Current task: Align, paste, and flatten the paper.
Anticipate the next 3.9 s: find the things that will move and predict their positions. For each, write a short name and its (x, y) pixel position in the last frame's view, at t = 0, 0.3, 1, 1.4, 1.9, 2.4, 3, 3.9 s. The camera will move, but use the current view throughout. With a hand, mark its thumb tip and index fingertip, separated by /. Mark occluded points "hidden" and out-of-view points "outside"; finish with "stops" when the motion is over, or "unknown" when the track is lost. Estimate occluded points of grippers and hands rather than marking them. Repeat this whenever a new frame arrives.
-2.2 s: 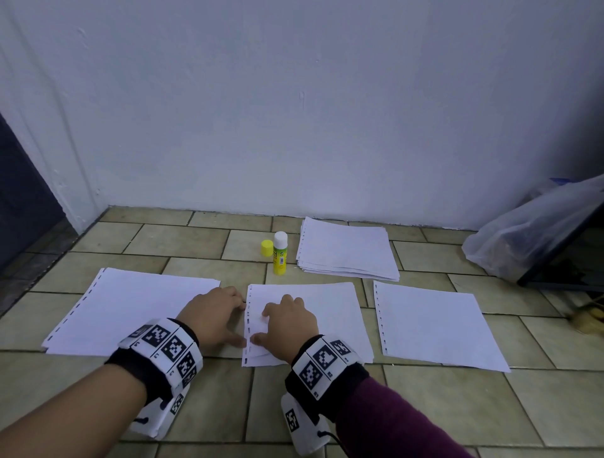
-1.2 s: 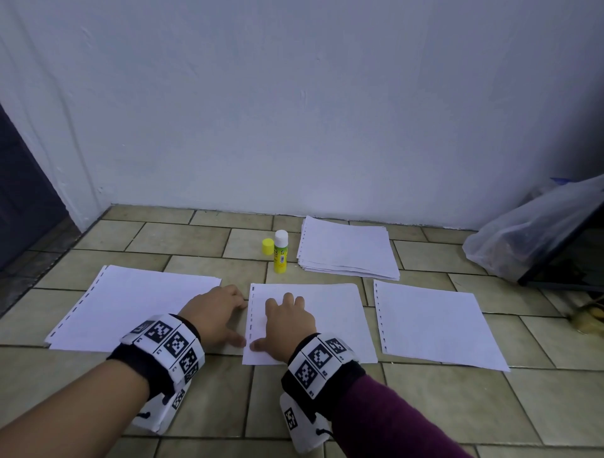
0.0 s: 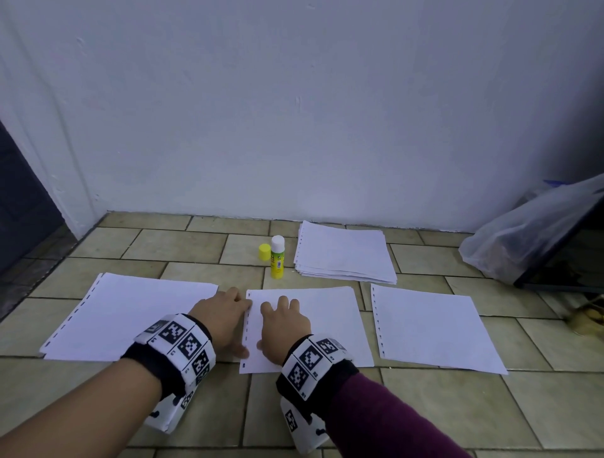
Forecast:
white perforated paper sheet: (306, 329) (306, 329) (302, 336) (299, 351) (291, 349) (293, 349) (292, 331) (290, 343)
left hand: (253, 349)/(254, 294) (252, 349)/(254, 294) (267, 341)/(246, 306) (292, 344)/(289, 310) (278, 341)/(273, 291) (274, 349)/(262, 292) (262, 352)/(258, 298) (270, 335)/(265, 310)
right hand: (263, 333)/(267, 306) (260, 333)/(259, 308) (326, 322)/(329, 299) (294, 335)/(312, 308) (275, 342)/(278, 311) (287, 329)/(299, 291) (268, 341)/(269, 309) (307, 333)/(302, 303)

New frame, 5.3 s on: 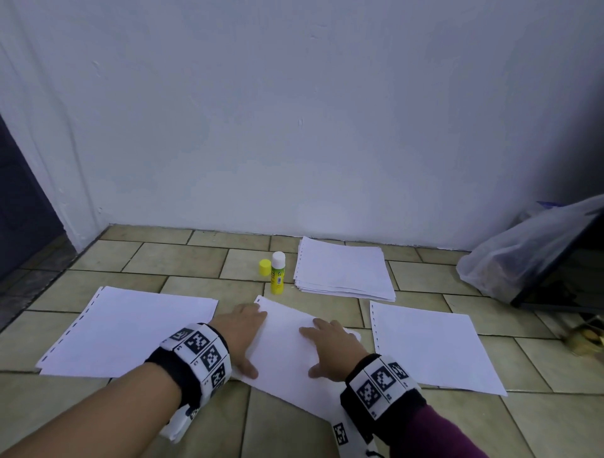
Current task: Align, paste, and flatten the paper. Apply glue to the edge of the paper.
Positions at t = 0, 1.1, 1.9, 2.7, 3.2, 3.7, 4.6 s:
white perforated paper sheet: (293, 355) (312, 337) (346, 252) (343, 267) stops
white perforated paper sheet: (133, 330) (133, 330) (133, 330) (133, 330) (135, 330) (136, 331) (280, 349)
right hand: (307, 370)/(304, 325) (358, 354)/(344, 343) (378, 262)/(376, 259) (348, 304)/(375, 274) (361, 377)/(384, 316) (359, 373)/(384, 313) (383, 332)/(379, 326)

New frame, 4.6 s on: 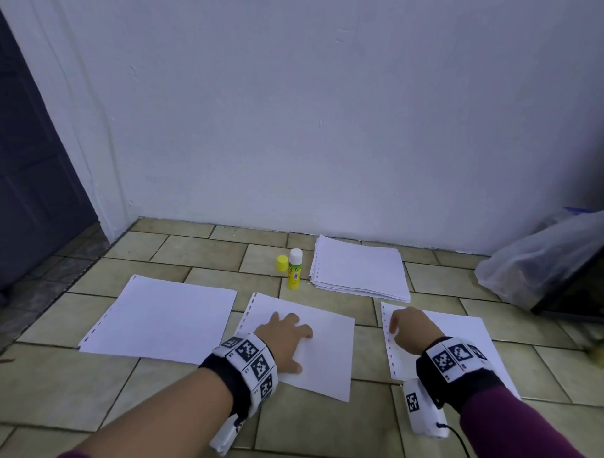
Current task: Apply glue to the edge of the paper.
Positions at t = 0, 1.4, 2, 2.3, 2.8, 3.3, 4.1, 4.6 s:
white perforated paper sheet: (294, 342) (301, 339) (300, 339) (300, 340) (293, 350) (295, 345) (302, 346) (302, 358)
yellow glue stick: (294, 269) (358, 295) (352, 320) (362, 344) (370, 294) (318, 281) (364, 329) (377, 301)
left hand: (301, 366)/(312, 334) (303, 370)/(318, 321) (299, 368)/(318, 320) (300, 336)/(317, 321) (289, 351)/(301, 324) (290, 362)/(292, 324) (288, 359)/(312, 327) (293, 374)/(306, 334)
right hand: (396, 332)/(393, 326) (355, 296)/(361, 288) (355, 322)/(352, 313) (361, 346)/(361, 333) (367, 292)/(374, 289) (315, 281)/(321, 271) (363, 331)/(360, 317) (374, 301)/(380, 291)

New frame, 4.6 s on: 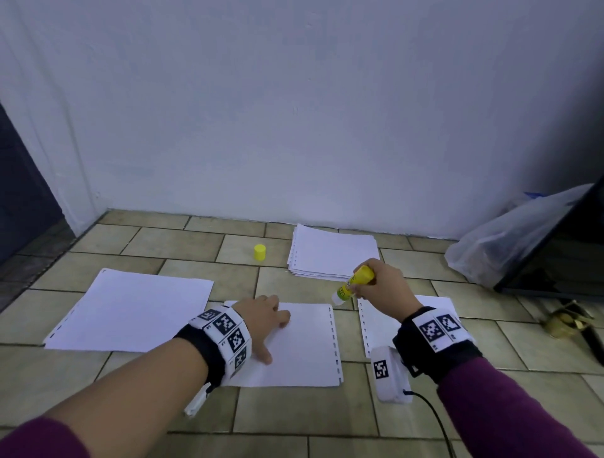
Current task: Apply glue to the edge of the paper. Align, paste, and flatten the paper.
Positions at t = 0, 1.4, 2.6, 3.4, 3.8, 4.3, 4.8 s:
white perforated paper sheet: (280, 343) (276, 332) (287, 339) (290, 335) (293, 322) (284, 319) (297, 317)
white perforated paper sheet: (413, 331) (413, 331) (413, 331) (413, 331) (413, 331) (413, 331) (402, 320)
yellow glue stick: (352, 285) (341, 298) (309, 284) (352, 251) (291, 252) (270, 255) (269, 255)
left hand: (271, 359)/(284, 320) (273, 333)/(286, 311) (277, 340)/(282, 303) (259, 331)/(274, 304) (271, 336)/(259, 297) (271, 333)/(260, 294) (275, 323)/(261, 290)
right hand: (350, 285)/(355, 275) (338, 300)/(340, 287) (308, 282)/(312, 271) (353, 254)/(354, 258) (284, 264)/(289, 256) (269, 270)/(270, 255) (362, 311)/(376, 289)

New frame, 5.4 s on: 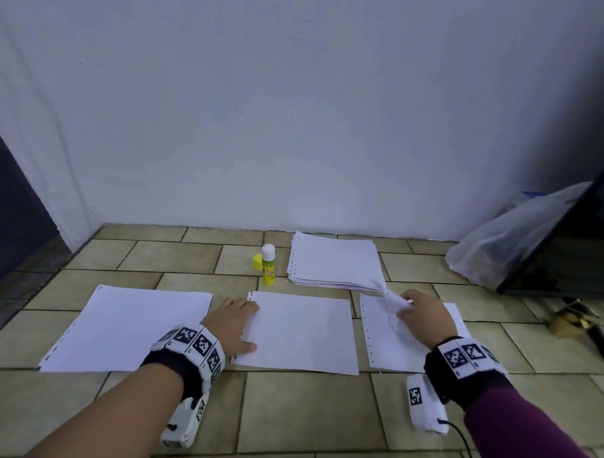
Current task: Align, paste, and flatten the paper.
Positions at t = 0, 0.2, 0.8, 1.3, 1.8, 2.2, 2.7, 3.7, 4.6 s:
white perforated paper sheet: (401, 307) (406, 289) (301, 327) (300, 333) stops
left hand: (259, 340)/(260, 301) (262, 346)/(260, 308) (265, 347)/(262, 314) (251, 345)/(255, 318) (250, 342)/(257, 312) (250, 345)/(256, 314) (250, 346)/(252, 316) (254, 356)/(252, 318) (249, 378)/(241, 328)
right hand: (406, 310)/(401, 305) (413, 288)/(410, 280) (266, 328)/(276, 309) (267, 331)/(277, 310) (262, 327)/(272, 308) (262, 331)/(275, 311) (259, 337)/(273, 316) (258, 338)/(273, 317) (265, 345)/(271, 321)

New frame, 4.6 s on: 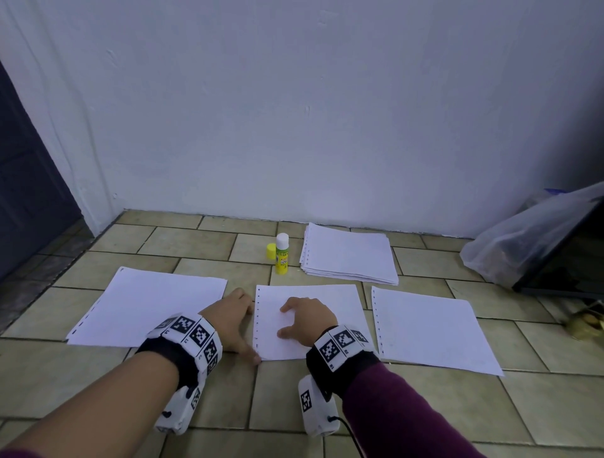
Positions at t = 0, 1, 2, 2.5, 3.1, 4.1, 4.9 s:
white perforated paper sheet: (311, 321) (309, 321) (292, 346) (293, 344) (299, 347) (296, 331) (304, 341)
left hand: (261, 361)/(254, 313) (268, 340)/(265, 295) (270, 342)/(269, 303) (269, 340)/(262, 289) (266, 348)/(270, 311) (258, 355)/(256, 301) (280, 344)/(273, 306)
right hand: (277, 330)/(283, 308) (303, 314)/(311, 291) (272, 340)/(285, 305) (290, 324)/(301, 291) (289, 324)/(285, 305) (305, 332)/(314, 299) (288, 332)/(277, 297)

